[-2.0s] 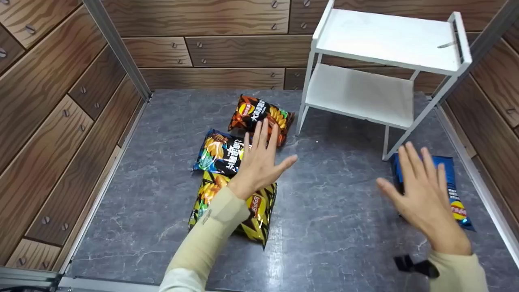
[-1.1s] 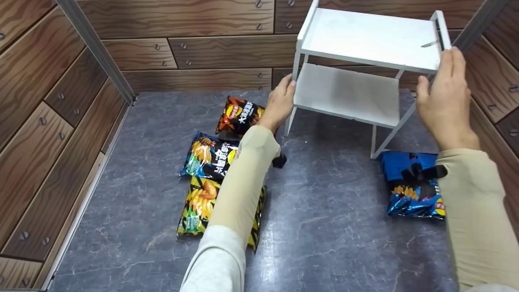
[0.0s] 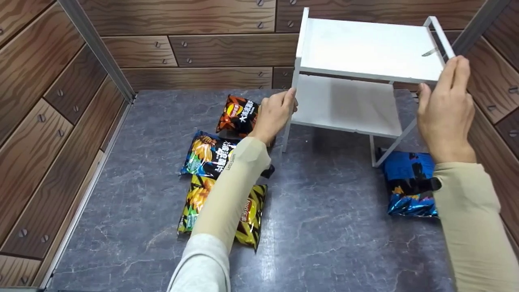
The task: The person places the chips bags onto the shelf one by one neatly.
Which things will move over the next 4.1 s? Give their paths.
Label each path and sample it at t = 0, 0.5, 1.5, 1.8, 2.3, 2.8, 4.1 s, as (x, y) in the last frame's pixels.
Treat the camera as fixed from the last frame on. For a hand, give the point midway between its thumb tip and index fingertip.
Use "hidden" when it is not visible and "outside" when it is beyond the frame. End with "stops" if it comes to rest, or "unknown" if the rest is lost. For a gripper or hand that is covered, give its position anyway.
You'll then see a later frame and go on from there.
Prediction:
white two-tier shelf: (362, 80) (360, 94) (359, 115) stops
left hand: (302, 104) (300, 122) (295, 148) (295, 148) (295, 126) (330, 102) (344, 111)
right hand: (443, 74) (446, 87) (451, 108) stops

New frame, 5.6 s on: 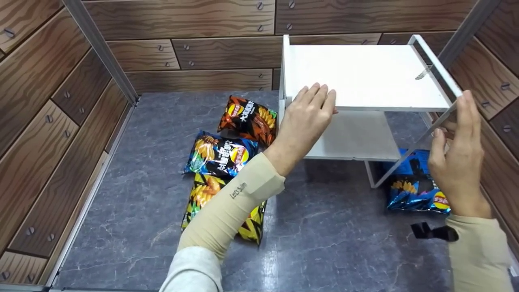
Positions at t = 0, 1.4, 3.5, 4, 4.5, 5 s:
blue chips bag: (415, 182) (415, 182) hidden (425, 188) (424, 190) (423, 193)
left hand: (339, 103) (311, 101) stops
right hand: (451, 120) (429, 157) unknown

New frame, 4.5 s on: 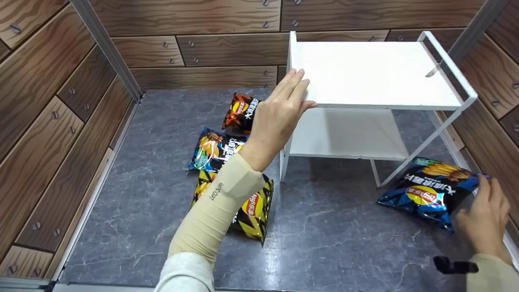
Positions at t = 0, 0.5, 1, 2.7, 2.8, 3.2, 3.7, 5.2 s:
blue chips bag: (432, 190) (430, 193) (427, 196) hidden (484, 161) (478, 160) (437, 184) (431, 181)

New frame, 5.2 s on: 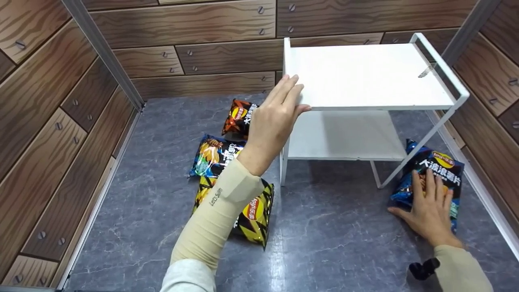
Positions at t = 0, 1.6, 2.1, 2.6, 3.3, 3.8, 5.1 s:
blue chips bag: (431, 180) (482, 117) (477, 83) (470, 38) (395, 57) (406, 65) (405, 64)
right hand: (405, 192) (495, 138) unknown

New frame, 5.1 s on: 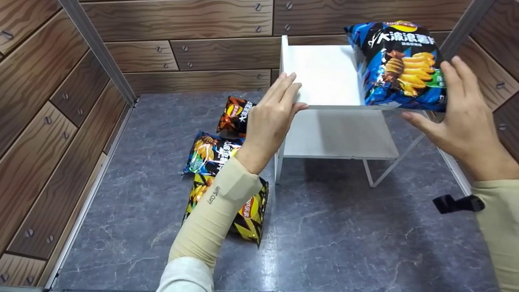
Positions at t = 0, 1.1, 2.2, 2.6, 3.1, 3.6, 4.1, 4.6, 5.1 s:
yellow and black chips bag: (239, 211) (239, 211) (239, 211) (239, 211) (232, 209) (231, 208) (232, 217) (234, 210) (243, 197)
left hand: (310, 100) (310, 100) (281, 116) (263, 156) (248, 218) (247, 213) (248, 213) (250, 198) (250, 184)

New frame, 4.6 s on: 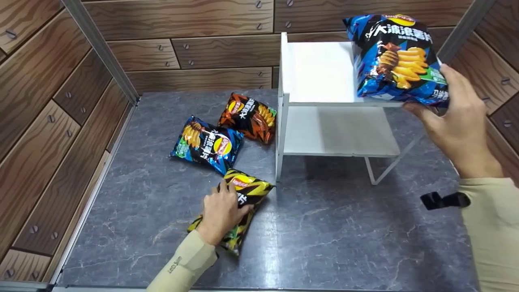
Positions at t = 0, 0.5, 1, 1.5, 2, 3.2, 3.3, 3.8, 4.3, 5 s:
yellow and black chips bag: (234, 208) (243, 195) (244, 194) (243, 197) (243, 196) (229, 142) (230, 131) (231, 71) (287, 38) (323, 54)
left hand: (250, 196) (250, 182) (262, 189) (261, 217) (256, 209) (222, 154) (221, 145) (221, 92) (276, 56) (339, 69)

